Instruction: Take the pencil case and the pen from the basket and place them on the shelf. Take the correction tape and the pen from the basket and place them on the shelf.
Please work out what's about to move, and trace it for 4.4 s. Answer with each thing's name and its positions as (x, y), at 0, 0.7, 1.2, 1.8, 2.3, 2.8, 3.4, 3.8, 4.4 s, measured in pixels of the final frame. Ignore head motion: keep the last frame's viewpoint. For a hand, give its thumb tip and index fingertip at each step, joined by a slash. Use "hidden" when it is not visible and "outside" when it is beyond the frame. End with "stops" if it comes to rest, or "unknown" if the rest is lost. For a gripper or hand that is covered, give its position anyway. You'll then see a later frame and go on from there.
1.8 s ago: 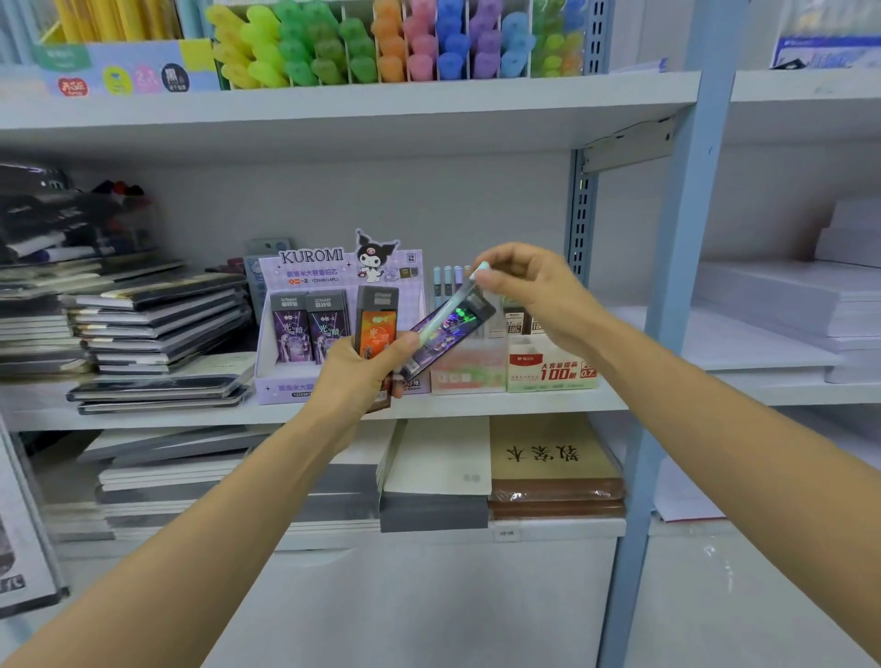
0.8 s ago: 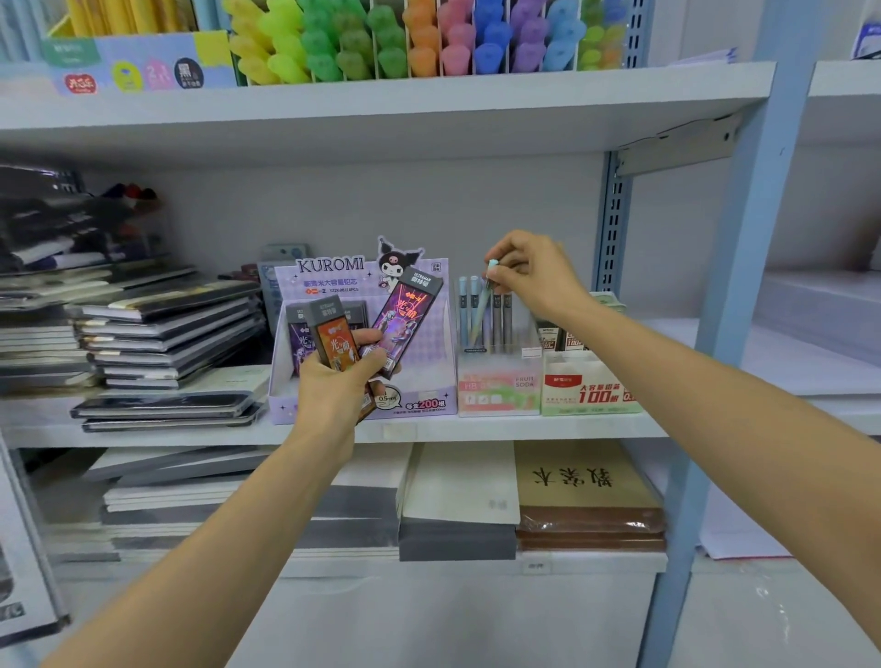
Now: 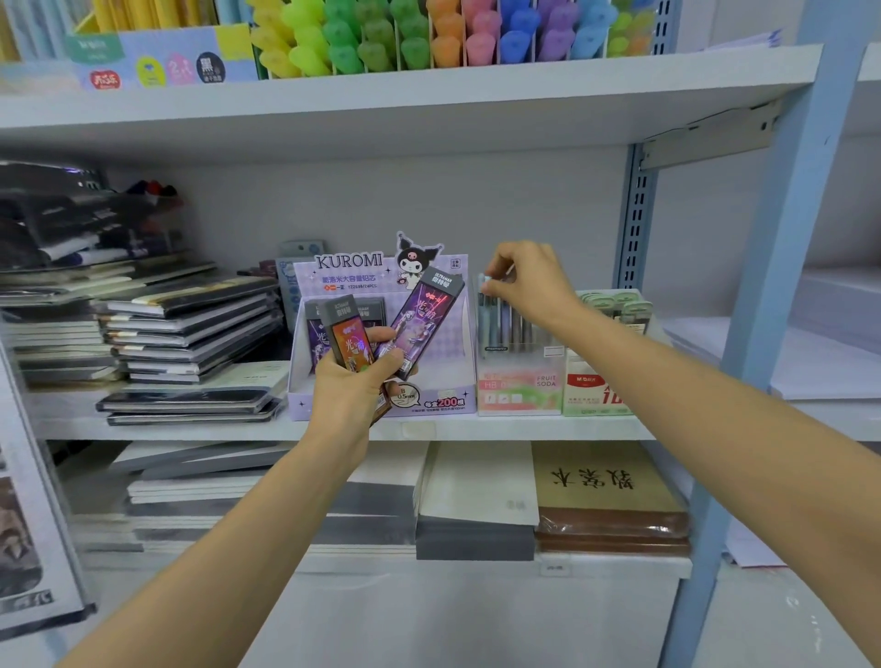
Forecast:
purple lead case: (421, 320) (423, 288) (372, 336) (365, 342) (368, 357) stops
orange lead case: (351, 342) (296, 356) (288, 386) (290, 389) (335, 308) (326, 337) (329, 342) (327, 352) (327, 352)
left hand: (401, 350)/(394, 335) (295, 340)/(322, 343) (289, 376)/(302, 366) (293, 376)/(303, 362) (318, 407)/(302, 351) (320, 443)/(313, 380) (322, 442)/(314, 376) (354, 577)/(366, 534) outside
right hand: (483, 284)/(489, 280) (433, 263)/(424, 242) (362, 311)/(351, 288) (354, 315)/(358, 303) (338, 264)/(335, 257) (311, 301)/(309, 295) (320, 317)/(309, 293) (363, 514)/(361, 530) outside

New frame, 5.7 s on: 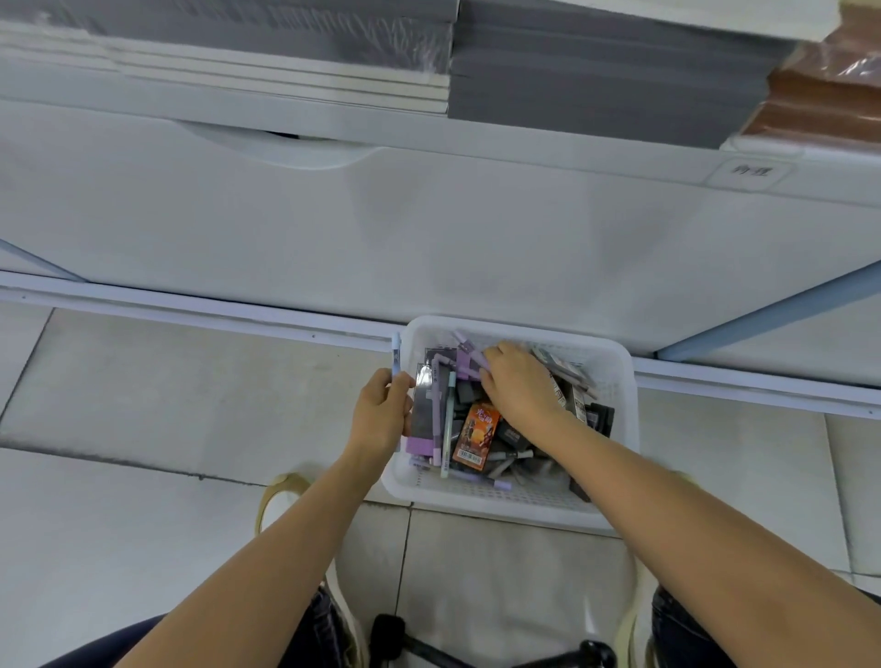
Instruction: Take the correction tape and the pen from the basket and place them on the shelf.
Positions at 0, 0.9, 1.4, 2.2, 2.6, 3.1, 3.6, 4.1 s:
green-capped lead case: hidden hidden (568, 404) (544, 376) (797, 224) hidden hidden hidden
green-capped lead case: hidden hidden (548, 375) (494, 389) (639, 276) hidden hidden hidden
purple pen: hidden (450, 379) (472, 391) (487, 364) (598, 200) hidden hidden hidden
light blue pen: (396, 358) (453, 370) (473, 377) (499, 343) (628, 148) hidden hidden hidden
grey pen: hidden hidden (458, 413) (453, 410) (528, 322) hidden hidden hidden
left hand: (404, 375)/(412, 390) (458, 388)/(457, 409) (491, 402)/(478, 415) (520, 377)/(511, 408) (657, 215)/(672, 267) unknown
right hand: (486, 363)/(485, 356) (542, 455)/(559, 383) (602, 377)/(593, 365) (560, 335)/(560, 332) (810, 66)/(815, 72) unknown

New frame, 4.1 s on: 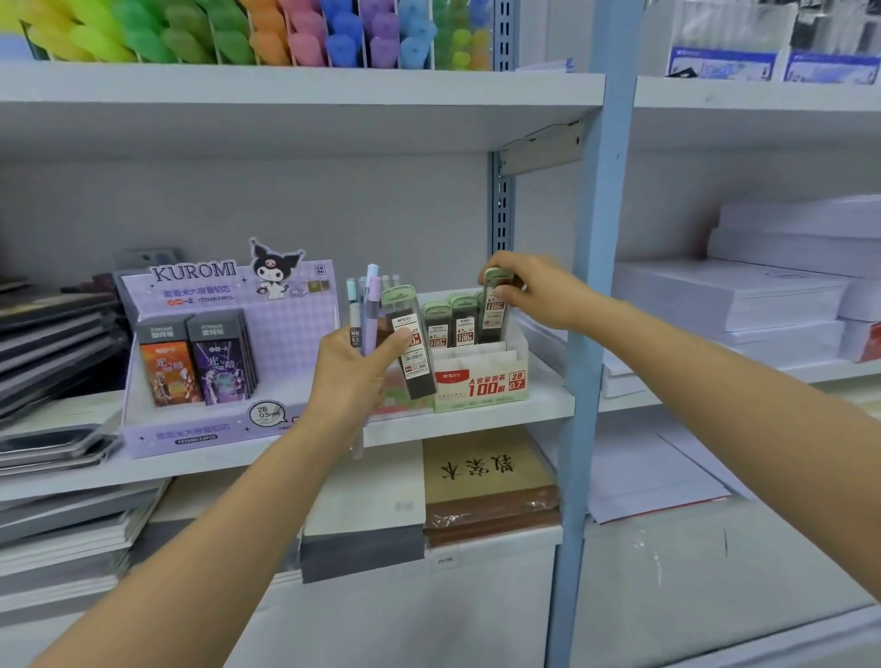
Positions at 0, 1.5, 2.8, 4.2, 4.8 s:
green-capped lead case: (410, 342) (495, 308) hidden hidden (489, 326)
purple pen: (370, 324) (415, 341) (346, 329) (376, 314) (376, 314)
light blue pen: (370, 303) (410, 316) (314, 326) (313, 334) (397, 285)
grey pen: (357, 375) (393, 371) (256, 412) (250, 409) (286, 401)
left hand: (409, 324)/(412, 334) (420, 315)/(437, 324) (307, 347)/(326, 359) (303, 357)/(309, 355) (298, 354)/(318, 361)
right hand: (492, 288)/(484, 282) (494, 278)/(489, 276) (363, 277)/(351, 265) (357, 270)/(359, 267) (411, 244)/(407, 243)

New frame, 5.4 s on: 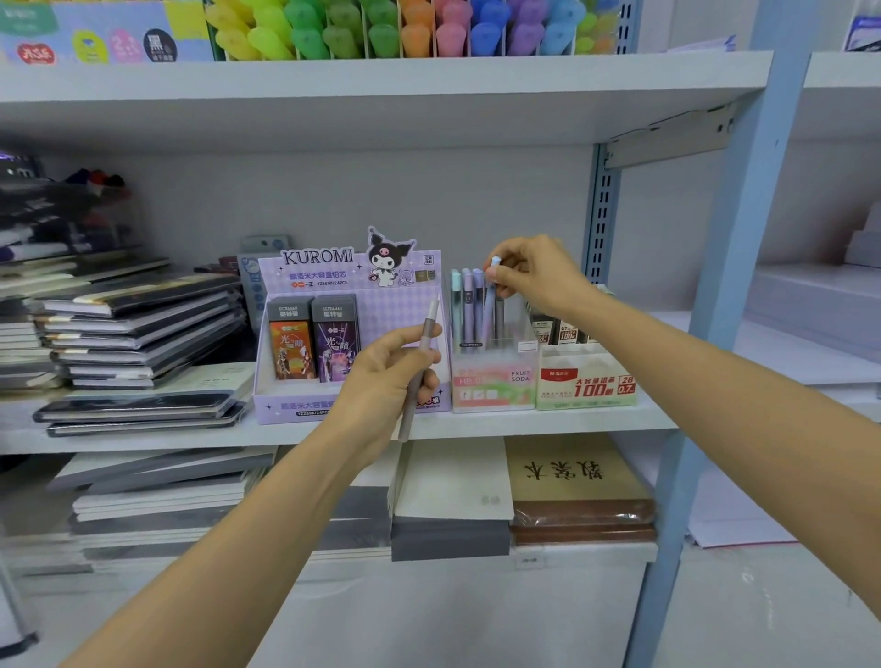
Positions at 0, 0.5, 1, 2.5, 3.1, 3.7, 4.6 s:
light blue pen: (489, 302) (468, 306) stops
grey pen: (418, 369) (425, 359) (488, 290) (494, 316) stops
left hand: (431, 351)/(441, 333) (425, 345)/(433, 329) (450, 357)/(450, 318) (415, 515)/(435, 492) outside outside outside
right hand: (490, 270)/(488, 270) (479, 262)/(478, 248) (516, 238)/(502, 225) (433, 402)/(433, 408) outside outside outside

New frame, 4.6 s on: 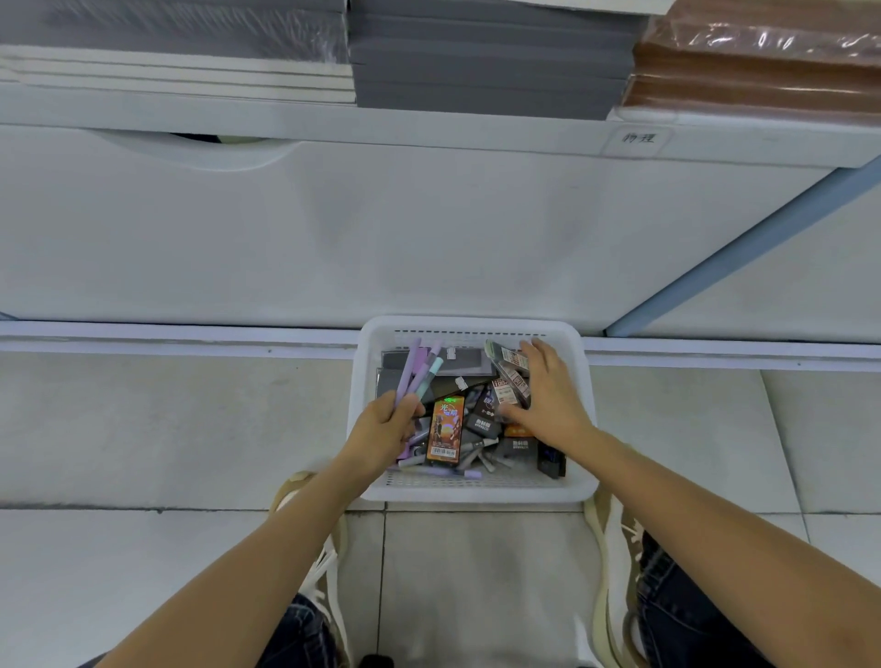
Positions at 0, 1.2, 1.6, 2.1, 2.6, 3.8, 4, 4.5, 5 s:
green-capped lead case: (512, 372) (485, 370) (561, 229) hidden hidden hidden hidden hidden hidden
green-capped lead case: hidden (452, 360) (458, 254) hidden hidden hidden hidden hidden hidden
purple pen: (418, 372) hidden (426, 191) hidden hidden hidden hidden hidden hidden
mint green pen: (421, 388) (434, 341) (416, 229) hidden hidden hidden hidden hidden hidden
purple pen: (406, 379) (414, 319) (380, 188) hidden hidden hidden hidden hidden hidden
left hand: (414, 392)/(422, 413) (443, 344)/(440, 375) (437, 227)/(446, 283) unknown
right hand: (497, 408)/(521, 346) (454, 312)/(452, 350) (545, 154)/(497, 192) unknown

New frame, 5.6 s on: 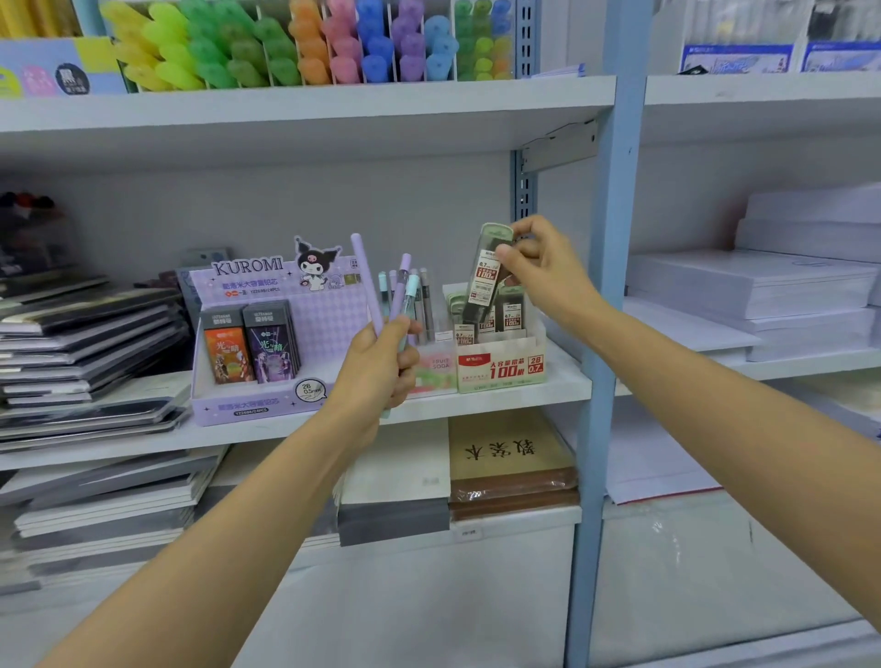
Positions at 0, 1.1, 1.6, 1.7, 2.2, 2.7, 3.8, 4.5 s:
green-capped lead case: (486, 274) hidden (466, 330) (466, 330) (466, 330) (466, 330) (466, 330) hidden
purple pen: (398, 300) (393, 308) (433, 263) (434, 275) (432, 300) (407, 309) stops
mint green pen: (406, 324) (386, 344) (327, 351) (332, 351) (369, 322) (372, 314) (396, 301) (386, 310)
purple pen: (368, 287) (366, 315) (305, 321) (311, 316) (353, 304) (357, 297) (335, 314) (308, 342)
left hand: (405, 316)/(420, 330) (386, 342)/(410, 356) (324, 347)/(351, 350) (331, 341)/(358, 344) (363, 327)/(384, 328) (366, 322)/(384, 323) (308, 346)/(308, 333) (286, 341)/(282, 326)
right hand: (501, 248)/(503, 243) (399, 274)/(392, 284) (446, 226)/(447, 220) (442, 243)/(443, 236) (428, 272)/(431, 268) (407, 253)/(412, 250) (395, 280)/(391, 274) (385, 280)/(387, 273)

